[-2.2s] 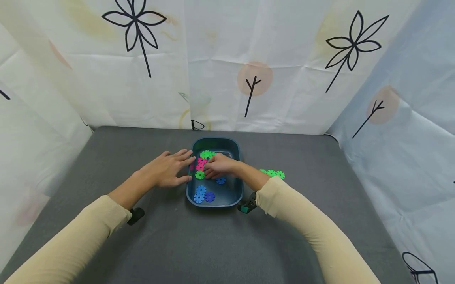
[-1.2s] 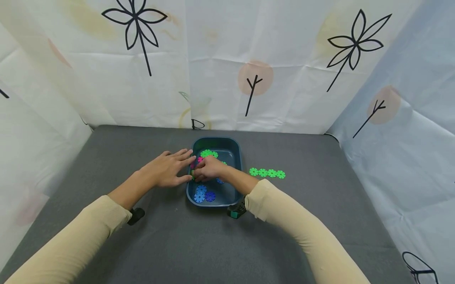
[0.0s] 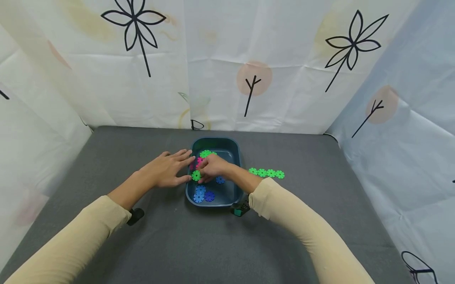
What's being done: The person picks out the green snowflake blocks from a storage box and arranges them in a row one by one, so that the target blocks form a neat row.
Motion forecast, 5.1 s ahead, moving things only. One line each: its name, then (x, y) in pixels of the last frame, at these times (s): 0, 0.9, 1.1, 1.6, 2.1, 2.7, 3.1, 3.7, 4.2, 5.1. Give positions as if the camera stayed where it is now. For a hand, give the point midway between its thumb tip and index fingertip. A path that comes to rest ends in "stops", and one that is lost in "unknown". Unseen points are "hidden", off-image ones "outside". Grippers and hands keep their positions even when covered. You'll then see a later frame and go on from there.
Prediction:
green snowflake block: (196, 175) (231, 169) (245, 166) (278, 170) (292, 176) stops
right hand: (196, 172) (234, 165) (248, 163) (281, 167) (296, 174) (293, 174) (294, 172) (285, 154) (253, 144) (221, 156)

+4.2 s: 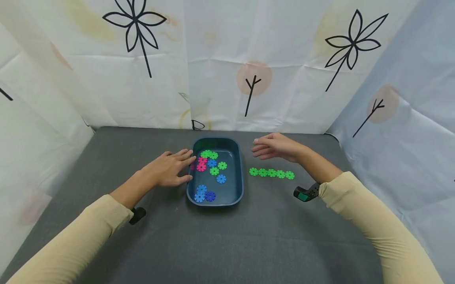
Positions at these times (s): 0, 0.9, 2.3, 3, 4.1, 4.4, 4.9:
green snowflake block: (214, 171) (214, 171) (198, 177) (194, 179) (196, 181) (197, 181) (221, 178)
right hand: (254, 143) (221, 156) (199, 167) (193, 171) (195, 174) (197, 175) (222, 173)

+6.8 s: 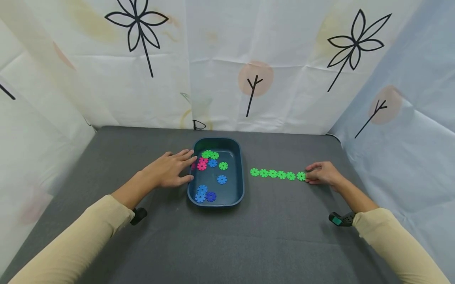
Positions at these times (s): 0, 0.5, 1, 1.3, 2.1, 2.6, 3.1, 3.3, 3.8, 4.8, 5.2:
green snowflake block: (223, 166) (223, 166) (223, 166) (223, 166) (223, 166) (223, 166) (219, 167) (215, 170) (203, 175) (195, 176) (195, 177)
right hand: (306, 174) (306, 168) (282, 145) (255, 136) (218, 155) (217, 157) (215, 158) (212, 159) (202, 163) (193, 172) (193, 171)

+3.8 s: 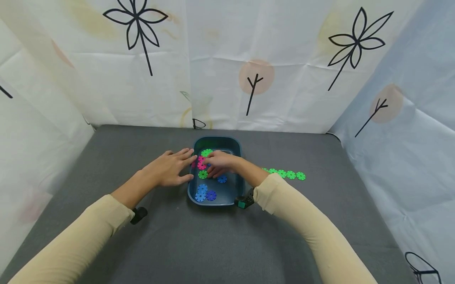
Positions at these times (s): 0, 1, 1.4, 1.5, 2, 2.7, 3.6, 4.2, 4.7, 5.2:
green snowflake block: (203, 174) (195, 175) (195, 176) (195, 176) (196, 176) (200, 178) (266, 167) (303, 172) (311, 176) (310, 176)
right hand: (202, 162) (192, 171) (193, 170) (193, 170) (195, 170) (199, 174) (268, 162) (307, 168) (316, 172) (316, 173)

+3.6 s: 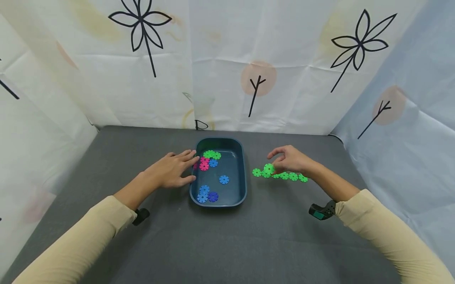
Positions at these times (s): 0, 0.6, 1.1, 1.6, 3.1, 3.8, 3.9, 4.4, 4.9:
green snowflake block: (269, 169) (306, 174) (314, 178) (313, 178) hidden (313, 180) stops
right hand: (271, 164) (309, 170) (318, 174) (318, 175) (255, 134) (218, 144) (215, 146) (211, 151) (207, 151)

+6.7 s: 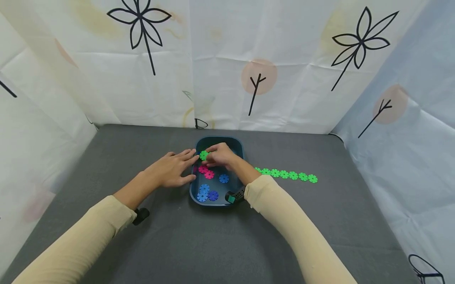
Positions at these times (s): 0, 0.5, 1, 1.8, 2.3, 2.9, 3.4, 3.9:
green snowflake block: (204, 155) (212, 151) (241, 149) (294, 158) (319, 170) (323, 180) stops
right hand: (204, 155) (213, 151) (244, 148) (299, 158) (323, 169) (327, 179) (326, 165) (293, 145)

